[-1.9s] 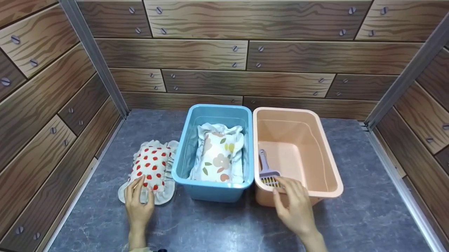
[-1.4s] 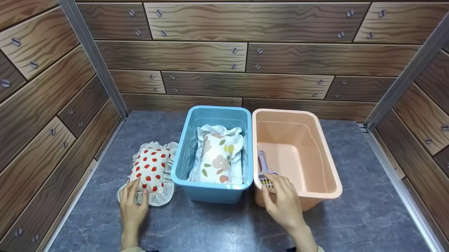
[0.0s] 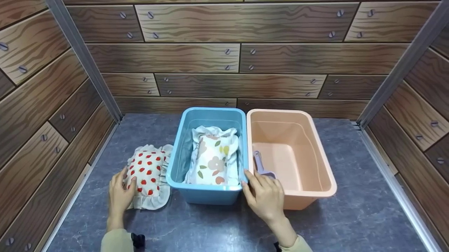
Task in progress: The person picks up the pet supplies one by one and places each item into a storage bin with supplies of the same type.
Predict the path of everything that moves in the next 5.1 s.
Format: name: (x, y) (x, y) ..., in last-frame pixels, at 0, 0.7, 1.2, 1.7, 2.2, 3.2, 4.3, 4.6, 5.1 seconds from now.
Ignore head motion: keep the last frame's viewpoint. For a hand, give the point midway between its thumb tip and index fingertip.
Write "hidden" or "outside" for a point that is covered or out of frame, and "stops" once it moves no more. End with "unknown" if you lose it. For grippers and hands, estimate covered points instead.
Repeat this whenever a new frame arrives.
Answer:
white ruffled pillow with strawberry print: (147, 173) (147, 173) (148, 173) (147, 173) (147, 173) (147, 173) (144, 169) (141, 167) (135, 162)
left hand: (140, 175) (146, 174) (148, 173) (150, 173) (151, 175) (149, 175) (147, 170) (145, 169) (138, 164)

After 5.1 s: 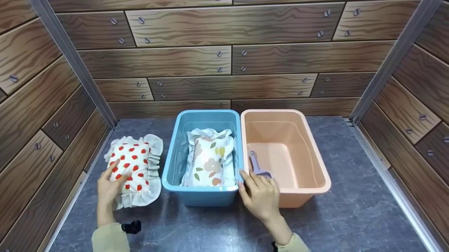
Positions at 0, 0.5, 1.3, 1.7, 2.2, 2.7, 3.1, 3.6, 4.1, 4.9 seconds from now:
white ruffled pillow with strawberry print: (130, 167) (127, 163) (122, 155) (123, 153) (130, 149) (141, 146) (143, 145) (147, 143) (153, 142) (166, 141)
left hand: (134, 169) (130, 165) (125, 157) (125, 155) (133, 151) (143, 148) (145, 147) (149, 145) (155, 143) (167, 141)

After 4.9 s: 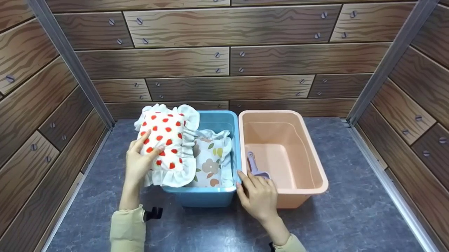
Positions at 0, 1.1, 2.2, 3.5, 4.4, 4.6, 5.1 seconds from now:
white ruffled pillow with strawberry print: (163, 141) (173, 140) (184, 143) (198, 146) (202, 149) (203, 149) (205, 153)
left hand: (165, 142) (174, 140) (183, 142) (198, 144) (202, 148) (203, 149) (206, 153)

